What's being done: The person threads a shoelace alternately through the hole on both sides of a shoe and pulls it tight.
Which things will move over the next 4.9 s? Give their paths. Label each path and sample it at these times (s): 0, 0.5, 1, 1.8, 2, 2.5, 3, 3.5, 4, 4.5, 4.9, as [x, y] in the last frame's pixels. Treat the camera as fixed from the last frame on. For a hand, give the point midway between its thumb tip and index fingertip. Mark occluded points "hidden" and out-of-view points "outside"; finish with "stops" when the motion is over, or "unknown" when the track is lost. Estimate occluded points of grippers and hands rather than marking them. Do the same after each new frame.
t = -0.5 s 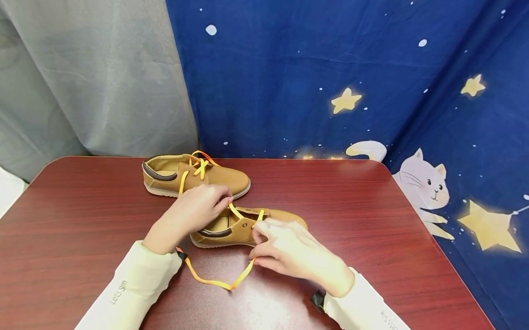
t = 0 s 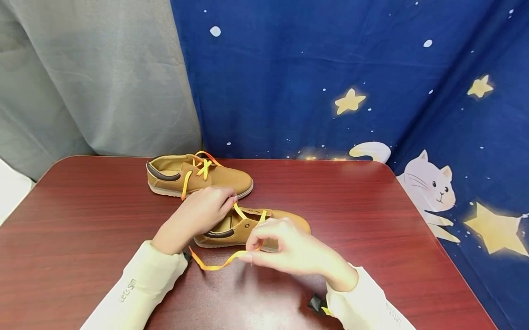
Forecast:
yellow and orange shoelace: [243, 253] [259, 215] [280, 217] [278, 219] [279, 221] [268, 214] stops
left hand: [230, 203] [229, 203] [247, 191] [262, 211] [258, 200] [255, 198] [250, 213] [252, 207] [251, 206] [248, 203] [251, 209]
right hand: [242, 260] [257, 203] [279, 179] [274, 178] [267, 182] [252, 204] [255, 202] [256, 202] [256, 203] stops

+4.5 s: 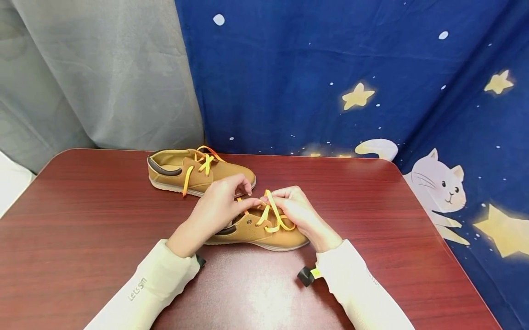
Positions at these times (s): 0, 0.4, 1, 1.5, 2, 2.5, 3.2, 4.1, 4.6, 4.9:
yellow and orange shoelace: [273, 212] [273, 212] [272, 215] [269, 215] [267, 215] [264, 215] [251, 213] [235, 218] [231, 220] [230, 221]
left hand: [250, 201] [254, 207] [250, 212] [235, 218] [219, 213] [205, 217] [176, 227] [128, 251] [95, 267] [96, 276]
right hand: [258, 201] [256, 204] [256, 205] [253, 205] [255, 206] [263, 199] [262, 206] [265, 208] [259, 215] [259, 215]

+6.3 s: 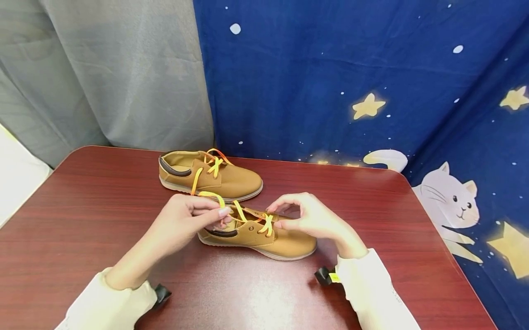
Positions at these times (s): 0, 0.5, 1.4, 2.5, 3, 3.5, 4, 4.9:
yellow and orange shoelace: [240, 214] [247, 199] [249, 202] [256, 206] [251, 211] [251, 220] [245, 218] [243, 227]
left hand: [224, 215] [247, 209] [245, 222] [254, 226] [247, 226] [238, 215] [206, 214] unknown
right hand: [266, 220] [254, 228] [251, 231] [253, 229] [253, 230] [254, 229] [253, 230] [258, 214]

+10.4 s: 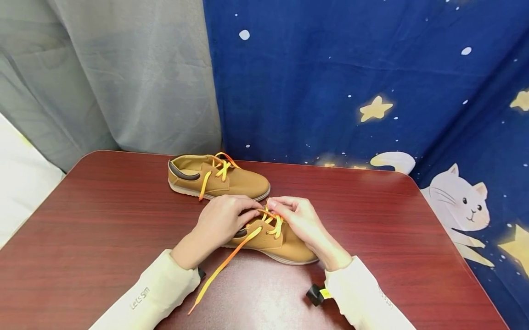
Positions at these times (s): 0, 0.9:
right hand: [264, 202] [264, 191]

